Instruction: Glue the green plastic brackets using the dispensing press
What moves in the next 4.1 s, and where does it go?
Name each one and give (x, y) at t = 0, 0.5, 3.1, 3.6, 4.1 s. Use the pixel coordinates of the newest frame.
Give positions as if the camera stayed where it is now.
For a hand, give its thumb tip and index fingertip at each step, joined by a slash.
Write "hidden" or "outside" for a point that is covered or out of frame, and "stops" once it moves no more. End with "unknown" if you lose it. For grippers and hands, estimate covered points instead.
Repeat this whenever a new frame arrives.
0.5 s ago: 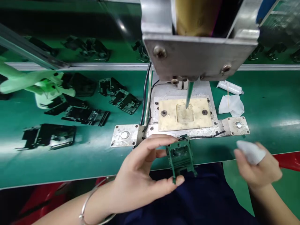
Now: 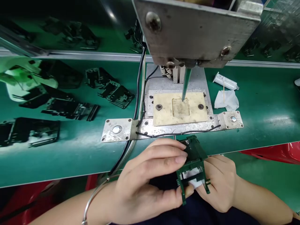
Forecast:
crumpled white wiping cloth: (194, 177) (192, 174) (232, 114) (234, 110) (241, 116)
left hand: (191, 188)/(191, 168) (188, 185)/(183, 159) unknown
right hand: (199, 175)/(201, 188) (198, 175)/(199, 187) (230, 110)/(223, 116) (229, 108)/(228, 116) (234, 113)/(231, 115)

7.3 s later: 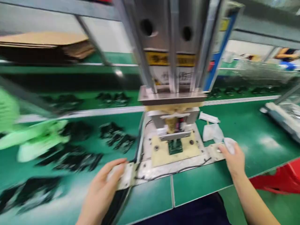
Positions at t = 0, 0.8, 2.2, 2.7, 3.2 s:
green plastic bracket: (175, 146) (175, 146) (175, 146) (175, 142) (173, 174)
crumpled white wiping cloth: (230, 145) (235, 143) (232, 144) (231, 144) (241, 151)
left hand: (129, 158)/(129, 159) (126, 163)/(126, 161) (125, 165)/(122, 161) (178, 151)/(172, 136) (177, 172)/(170, 165)
right hand: (219, 144)/(224, 143) (227, 142)/(229, 142) (223, 142)/(227, 145) (223, 143)/(226, 146) (231, 150)/(234, 148)

